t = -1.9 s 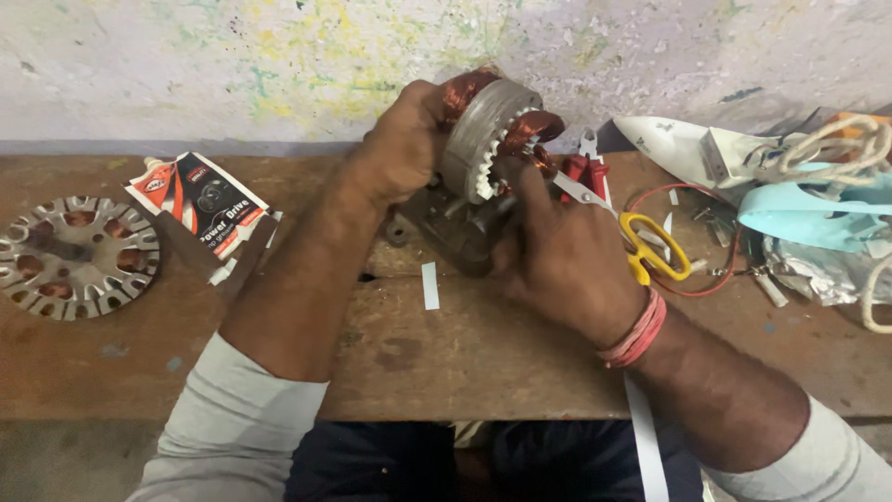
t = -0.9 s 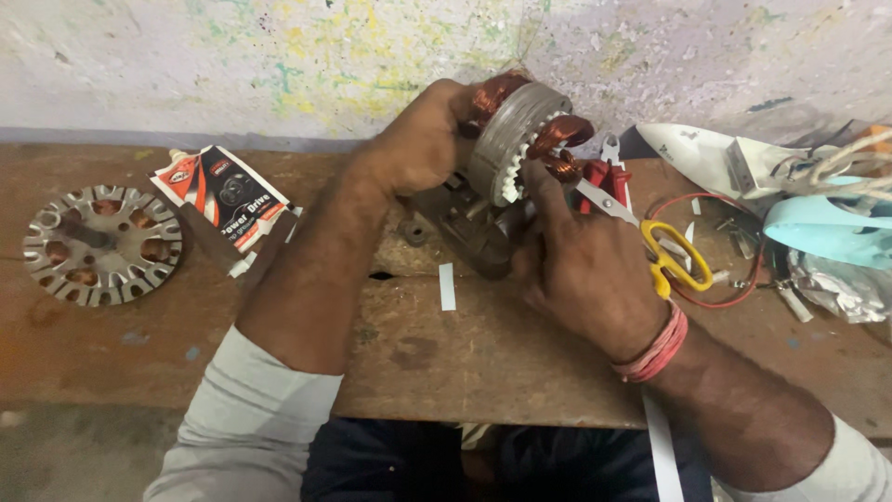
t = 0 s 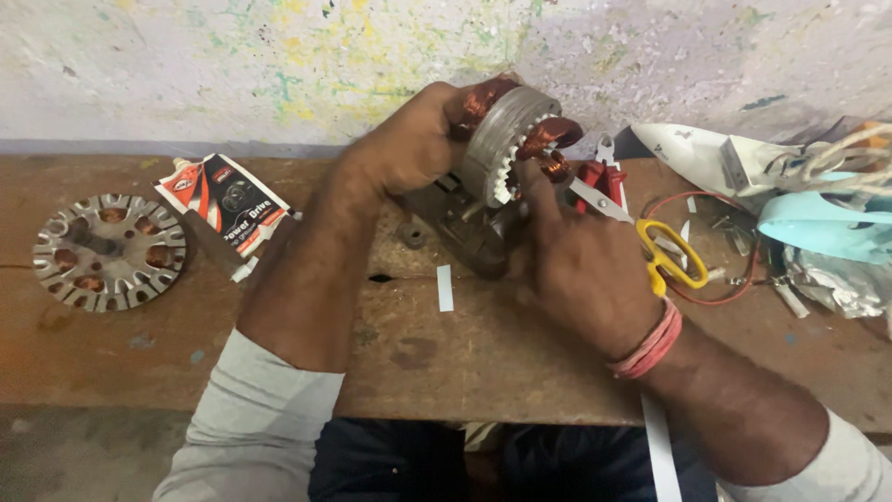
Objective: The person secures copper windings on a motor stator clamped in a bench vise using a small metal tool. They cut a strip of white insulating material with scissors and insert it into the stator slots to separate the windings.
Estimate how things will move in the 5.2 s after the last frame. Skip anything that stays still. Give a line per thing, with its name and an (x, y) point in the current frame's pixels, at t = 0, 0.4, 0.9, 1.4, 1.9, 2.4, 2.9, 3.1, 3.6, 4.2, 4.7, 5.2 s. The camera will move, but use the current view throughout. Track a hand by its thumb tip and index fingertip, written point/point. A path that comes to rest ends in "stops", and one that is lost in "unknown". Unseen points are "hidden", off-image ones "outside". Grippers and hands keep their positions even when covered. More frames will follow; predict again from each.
left hand: (504, 171)/(535, 128) (521, 132)/(525, 99) (514, 151)/(521, 104) (498, 146)/(507, 126) (490, 134)/(504, 131) (460, 140)/(468, 121) (468, 177)/(491, 158) (472, 170)/(499, 145) (470, 173)/(497, 151) (486, 157)/(513, 131) (492, 162)/(507, 140) (495, 160)/(508, 134)
right hand: (523, 246)/(533, 163) (526, 246)/(519, 171) (529, 243)/(518, 176) (531, 236)/(520, 180) (569, 197)/(542, 160) (542, 188)/(535, 159) (550, 176)/(546, 161) (548, 170)/(547, 154) (537, 171)/(546, 156) (540, 186)/(553, 177) (533, 180)/(543, 164) (539, 182)/(542, 168)

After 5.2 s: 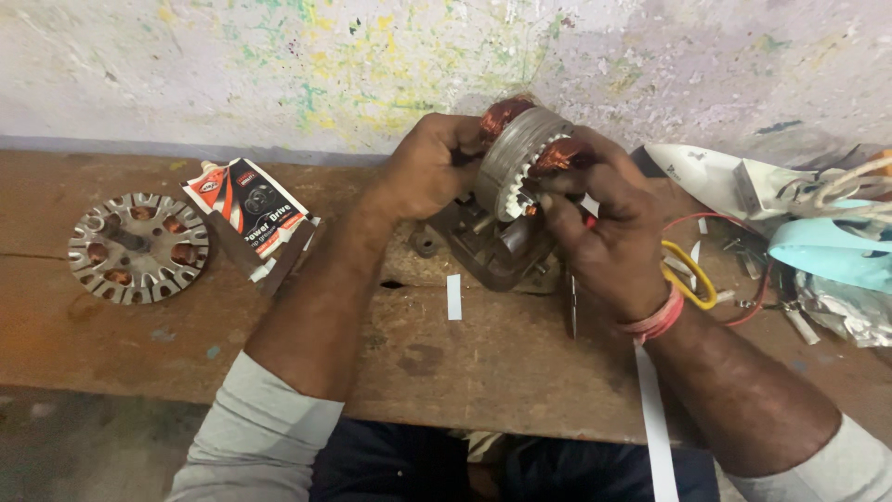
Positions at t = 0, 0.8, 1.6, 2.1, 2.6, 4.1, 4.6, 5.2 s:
left hand: (507, 175)/(520, 150) (468, 197)/(501, 172) (495, 244)/(522, 182) (505, 247)/(532, 175) (505, 239)/(526, 190) (508, 243)/(507, 199) (507, 239)/(503, 178) (512, 236)/(506, 180)
right hand: (548, 198)/(552, 184) (530, 270)/(532, 190) (550, 205)/(562, 204) (548, 195)/(567, 199) (559, 217)/(567, 208) (567, 215)/(567, 197) (562, 221)/(558, 197) (539, 257)/(534, 191)

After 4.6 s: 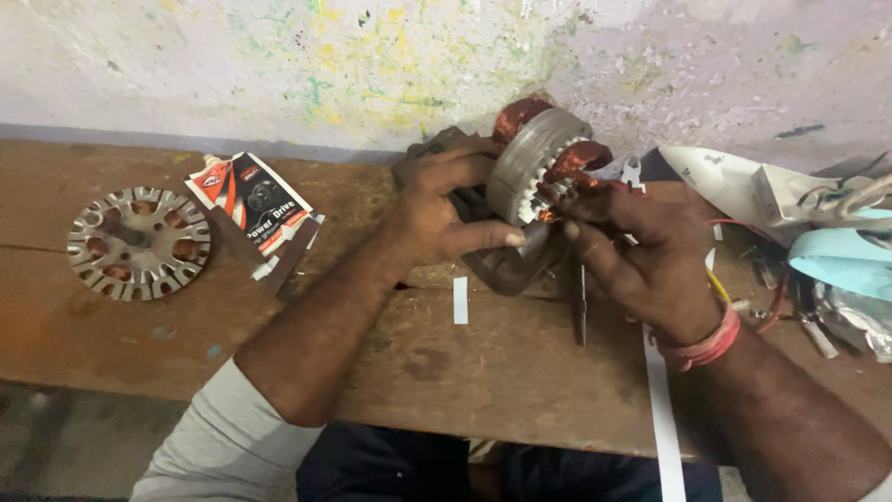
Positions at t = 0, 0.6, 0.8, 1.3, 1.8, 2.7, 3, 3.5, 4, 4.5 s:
left hand: (515, 243)/(512, 180) (520, 240)/(515, 182) (519, 236)/(513, 171) (453, 185)/(488, 156) (491, 248)/(519, 192) (516, 256)/(527, 170) (516, 252)/(514, 159) (505, 250)/(506, 156) (512, 251)/(508, 154) (461, 192)/(487, 165)
right hand: (573, 226)/(569, 202) (548, 263)/(544, 194) (547, 255)/(545, 195) (544, 266)/(546, 191) (563, 263)/(563, 229) (619, 219)/(577, 199) (618, 217)/(569, 200) (570, 213)/(563, 194) (557, 265)/(549, 184) (562, 263)/(545, 182)

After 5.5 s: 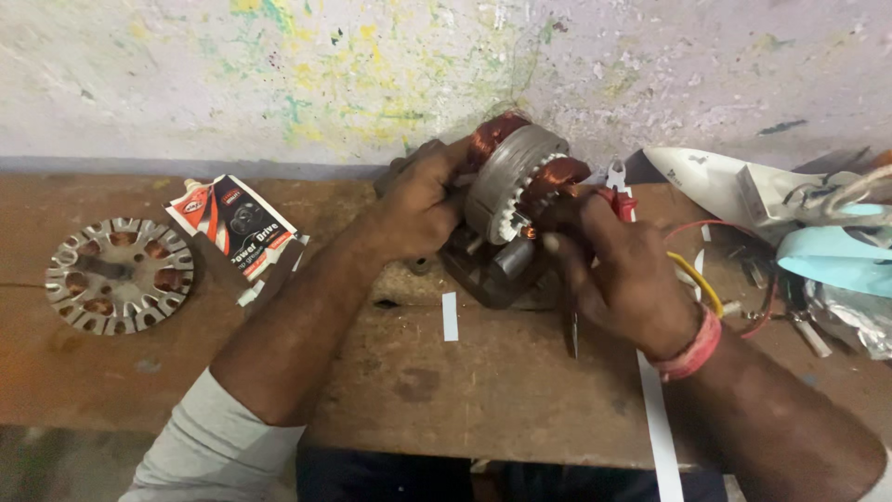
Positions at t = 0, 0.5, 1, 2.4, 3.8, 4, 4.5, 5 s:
left hand: (471, 199)/(510, 155) (468, 193)/(503, 159) (459, 233)/(497, 208) (502, 263)/(516, 216) (506, 264)/(511, 214) (505, 262)/(514, 201) (507, 263)/(504, 187) (507, 262)/(489, 193)
right hand: (552, 238)/(555, 216) (536, 263)/(518, 206) (550, 240)/(546, 223) (543, 219)/(566, 231) (566, 264)/(539, 222) (573, 264)/(542, 223) (563, 255)/(552, 233) (570, 240)/(561, 234)

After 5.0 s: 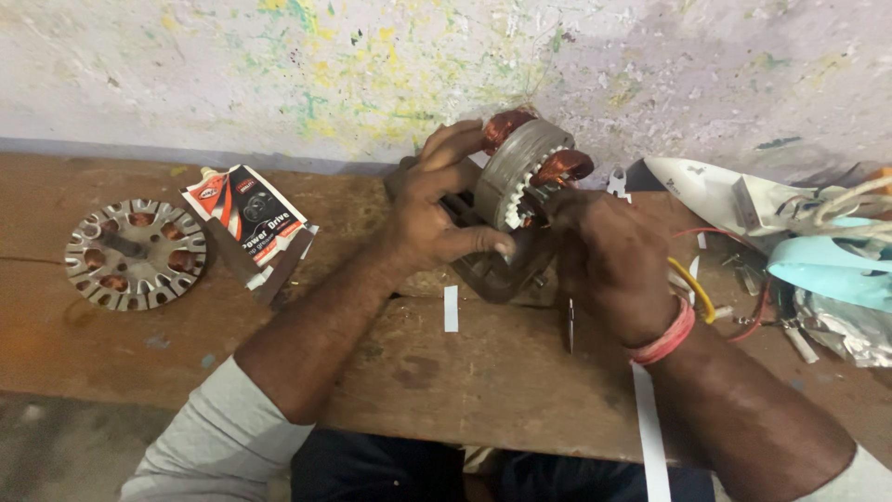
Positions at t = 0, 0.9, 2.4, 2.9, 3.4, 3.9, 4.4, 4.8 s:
left hand: (510, 253)/(495, 186) (506, 248)/(499, 177) (510, 251)/(501, 166) (505, 251)/(505, 168) (502, 248)/(496, 176) (502, 249)/(499, 181) (502, 251)/(516, 190) (509, 250)/(520, 207)
right hand: (572, 233)/(563, 226) (542, 250)/(553, 214) (539, 240)/(559, 220) (559, 223)/(559, 214) (543, 234)/(546, 213) (529, 255)/(543, 204) (540, 226)/(548, 218) (550, 228)/(552, 220)

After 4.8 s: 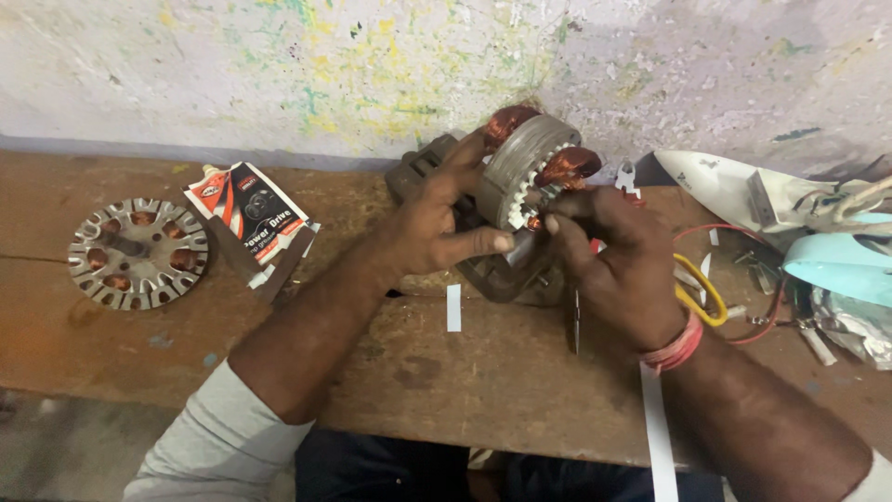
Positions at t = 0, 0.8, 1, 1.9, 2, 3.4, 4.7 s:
left hand: (511, 247)/(522, 203) (509, 250)/(519, 199) (507, 248)/(517, 184) (507, 248)/(484, 187) (508, 243)/(481, 184) (505, 249)/(520, 163) (504, 251)/(520, 165)
right hand: (552, 225)/(555, 216) (556, 220)/(554, 219) (564, 220)/(548, 210) (583, 227)/(553, 207) (580, 220)/(554, 206) (549, 256)/(557, 213) (567, 214)/(555, 218)

